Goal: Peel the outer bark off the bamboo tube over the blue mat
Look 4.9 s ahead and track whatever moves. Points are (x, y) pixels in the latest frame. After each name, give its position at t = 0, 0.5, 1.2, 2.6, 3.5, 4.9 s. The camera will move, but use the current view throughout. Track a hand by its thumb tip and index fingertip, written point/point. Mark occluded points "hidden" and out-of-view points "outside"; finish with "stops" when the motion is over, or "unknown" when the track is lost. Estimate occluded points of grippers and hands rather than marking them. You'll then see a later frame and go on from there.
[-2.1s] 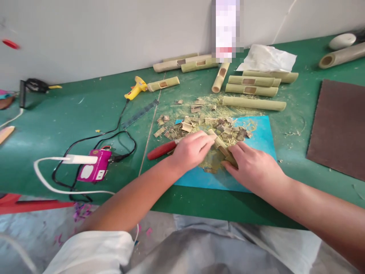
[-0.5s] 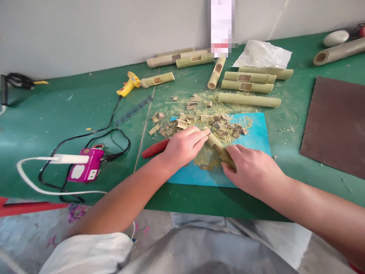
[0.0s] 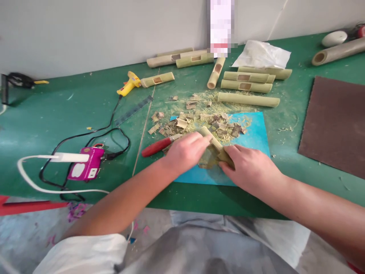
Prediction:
left hand: (210, 150)/(215, 144) (208, 147)/(212, 139) (207, 144)/(212, 139) (211, 139)/(214, 133) (208, 134)/(212, 128) (207, 132)/(210, 127)
right hand: (226, 161)/(228, 160) (226, 161)/(230, 161) (226, 162)/(229, 160) (227, 154)/(226, 149) stops

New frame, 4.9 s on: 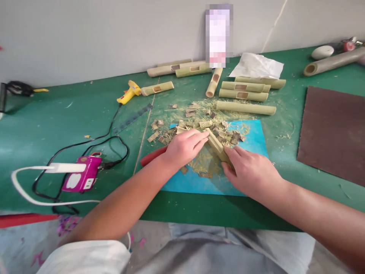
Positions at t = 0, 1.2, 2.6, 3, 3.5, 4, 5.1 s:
left hand: (207, 140)/(210, 135) (209, 144)/(213, 139) (212, 148)/(215, 143) (211, 149)/(215, 143) (211, 150)/(214, 145) (210, 149)/(214, 144) (209, 147)/(211, 143)

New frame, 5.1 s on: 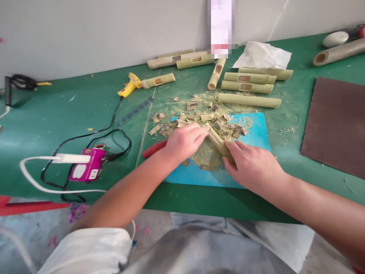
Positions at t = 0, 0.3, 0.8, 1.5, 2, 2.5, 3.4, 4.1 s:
left hand: (211, 140)/(212, 137) (211, 142)/(214, 137) (210, 141)/(213, 136) (211, 144)/(216, 140) (214, 149)/(218, 144) (212, 144)/(215, 139) (211, 143)/(215, 138) (208, 136)/(211, 132)

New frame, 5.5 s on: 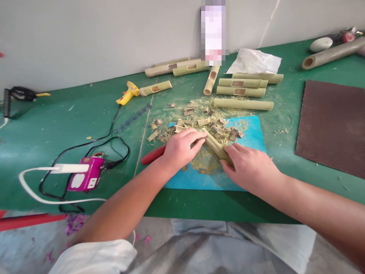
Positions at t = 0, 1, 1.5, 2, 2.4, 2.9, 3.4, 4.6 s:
left hand: (203, 139)/(207, 136) (208, 144)/(210, 141) (210, 146)/(213, 143) (207, 143)/(210, 139) (208, 143)/(212, 140) (210, 148)/(214, 143) (201, 137)/(205, 133) (204, 138)/(208, 134)
right hand: (227, 159)/(229, 159) (227, 159)/(228, 158) (226, 159)/(229, 158) (226, 159)/(229, 158) (226, 160)/(229, 158) (226, 161)/(228, 158) (227, 155)/(227, 148) (226, 154)/(231, 154)

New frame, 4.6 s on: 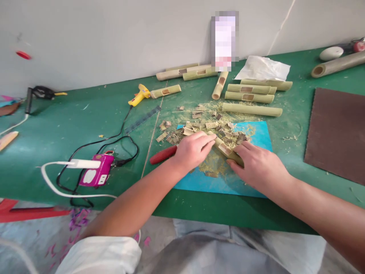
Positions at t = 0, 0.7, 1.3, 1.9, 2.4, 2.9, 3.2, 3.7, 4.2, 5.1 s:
left hand: (212, 141)/(215, 137) (214, 144)/(216, 142) (219, 153)/(223, 147) (221, 156)/(224, 149) (220, 157)/(224, 151) (219, 157)/(224, 150) (219, 156)/(224, 149) stops

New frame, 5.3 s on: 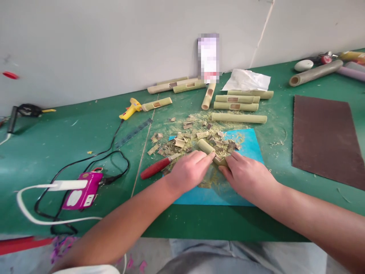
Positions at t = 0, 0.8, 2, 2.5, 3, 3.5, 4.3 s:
left hand: (212, 165)/(217, 158) (205, 153)/(209, 147) (203, 150)/(207, 144) (203, 148)/(206, 143) (205, 150)/(208, 145) stops

